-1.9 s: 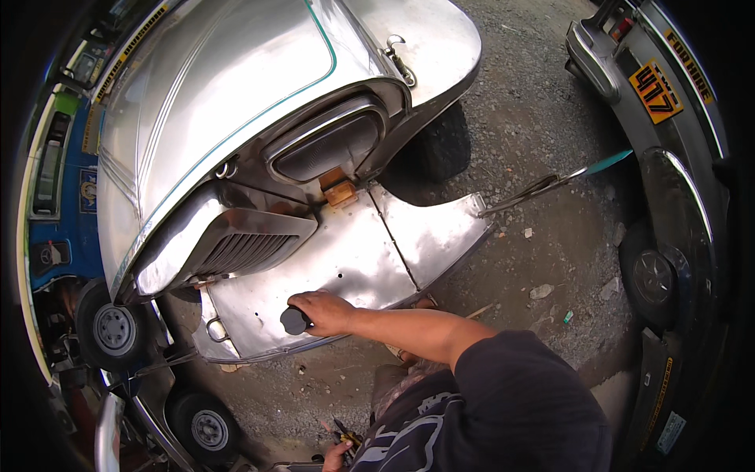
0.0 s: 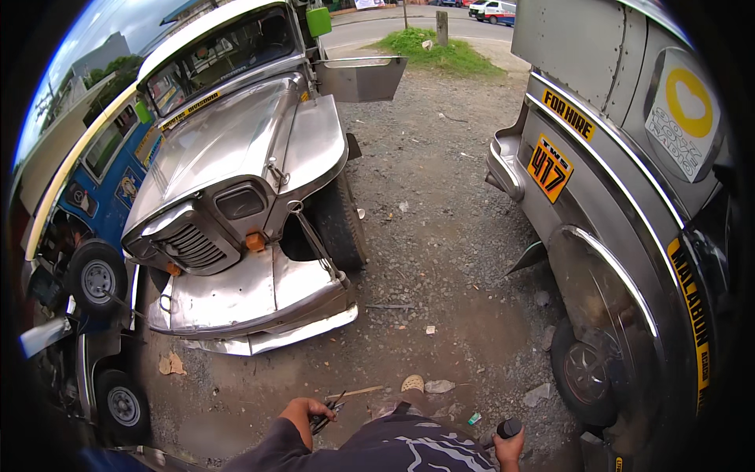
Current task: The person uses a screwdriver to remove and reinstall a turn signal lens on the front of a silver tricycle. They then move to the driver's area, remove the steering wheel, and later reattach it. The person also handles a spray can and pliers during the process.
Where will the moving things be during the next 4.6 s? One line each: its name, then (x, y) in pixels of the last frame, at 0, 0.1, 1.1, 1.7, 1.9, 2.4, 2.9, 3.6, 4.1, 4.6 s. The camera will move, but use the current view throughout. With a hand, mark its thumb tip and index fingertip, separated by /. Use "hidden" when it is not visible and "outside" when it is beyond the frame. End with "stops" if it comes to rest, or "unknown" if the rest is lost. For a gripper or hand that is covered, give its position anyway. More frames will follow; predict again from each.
steel bottle with black lid: (507, 431) (512, 425) (545, 387) (541, 453) (547, 450) (546, 461) (548, 458) outside (449, 413) (425, 188)
bunch of pliers and screwdrivers: (327, 413) (331, 411) hidden outside outside outside outside outside (470, 376) (438, 222)
left hand: (332, 421)/(323, 422) (343, 415)/(334, 417) outside outside outside outside outside outside (488, 356)/(471, 348) (436, 230)/(431, 231)
right hand: (489, 439)/(509, 428) (500, 428)/(520, 415) (543, 393)/(537, 373) (545, 460)/(534, 444) (548, 458)/(537, 441) (551, 468)/(539, 454) (548, 466)/(537, 451) outside (556, 350)/(480, 310) (435, 194)/(413, 180)

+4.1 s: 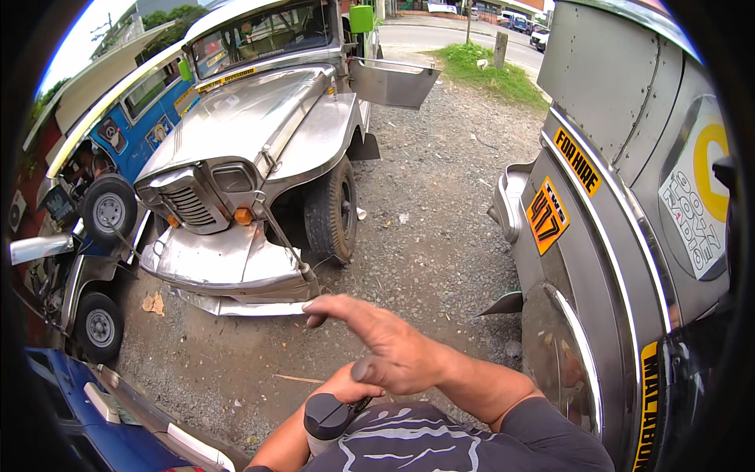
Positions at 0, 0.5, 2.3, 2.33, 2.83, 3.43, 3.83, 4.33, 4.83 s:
steel bottle with black lid: (326, 427) (360, 211) (456, 78) (455, 76) (439, 70) (424, 67) (409, 66) stops
bunch of pliers and screwdrivers: (361, 404) (400, 246) (467, 75) (465, 73) (431, 67) (411, 67) (393, 67) stops
left hand: (384, 393)/(375, 379) (391, 254)/(390, 253) (470, 76)/(466, 79) (467, 74)/(463, 76) (439, 66)/(434, 70) (418, 64)/(413, 70) (399, 63)/(396, 70) (390, 62)/(391, 69) (391, 62)/(391, 68)
right hand: (336, 418)/(298, 342) (366, 219)/(354, 201) (483, 73)/(483, 70) (482, 78)/(483, 75) (479, 108)/(479, 112) (404, 76)/(403, 76) (360, 63)/(355, 65) (320, 49)/(316, 48) (317, 51)/(313, 49)

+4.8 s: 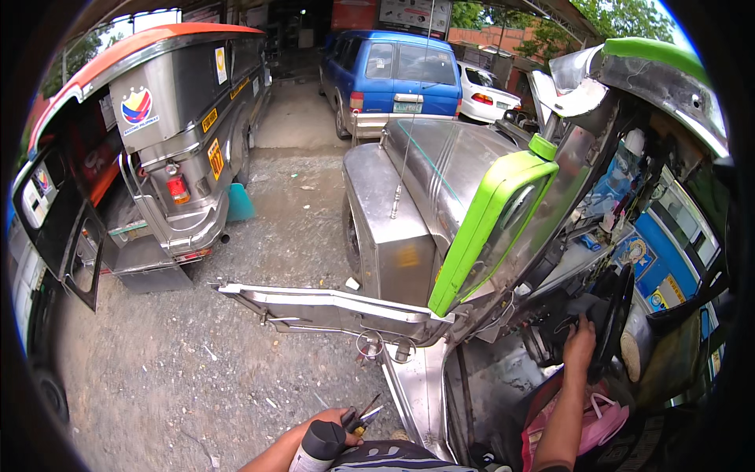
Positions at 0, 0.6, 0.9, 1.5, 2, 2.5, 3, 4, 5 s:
steel bottle with black lid: (316, 451) (299, 442) (303, 442) (275, 441) (341, 444) (384, 432) (380, 440) (370, 452) (362, 449)
bunch of pliers and screwdrivers: (359, 420) (343, 415) (348, 416) (334, 424) (385, 434) (414, 427) (410, 430) (403, 437) (398, 436)
black turn signal stalk: hidden hidden hidden (574, 322) (567, 320) hidden hidden (560, 314) (559, 330)
left hand: (362, 443)/(356, 429) (345, 437)/(340, 422) (349, 438)/(343, 422) (332, 449)/(330, 432) (385, 454)/(379, 439) (419, 446)/(407, 435) (417, 450)/(403, 439) (410, 457)/(401, 446) (404, 458)/(395, 445)
right hand: (575, 327)/(583, 315) (568, 325)/(580, 314) (570, 324)/(582, 314) (568, 321)/(578, 313) (555, 319)/(577, 312) (528, 352)/(538, 330) (515, 350)/(527, 336) (548, 327)/(569, 306) (548, 345)/(566, 327)

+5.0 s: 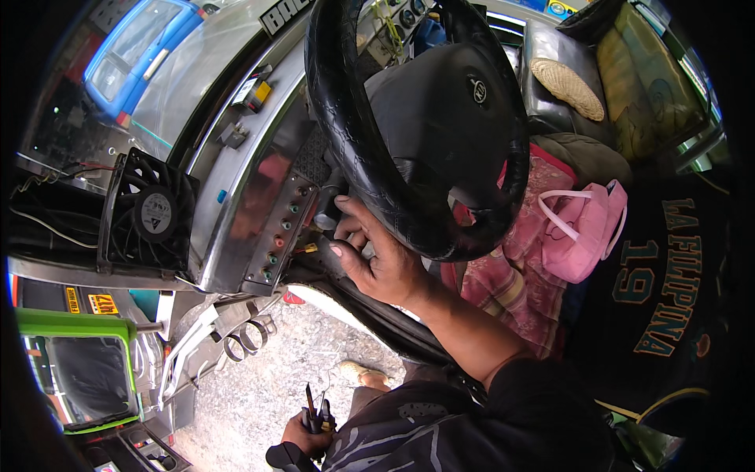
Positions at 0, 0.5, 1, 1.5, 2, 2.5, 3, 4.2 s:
black turn signal stalk: (329, 211) (321, 194) (307, 185) (320, 201) (317, 202) (318, 201) (318, 203) (320, 193)
right hand: (335, 247)/(336, 199) (307, 230)/(317, 155) (306, 221)/(305, 154) (317, 219)/(310, 172) (324, 210)/(309, 177) (313, 206)/(314, 177) (321, 210)/(308, 178) (456, 125)/(456, 111)

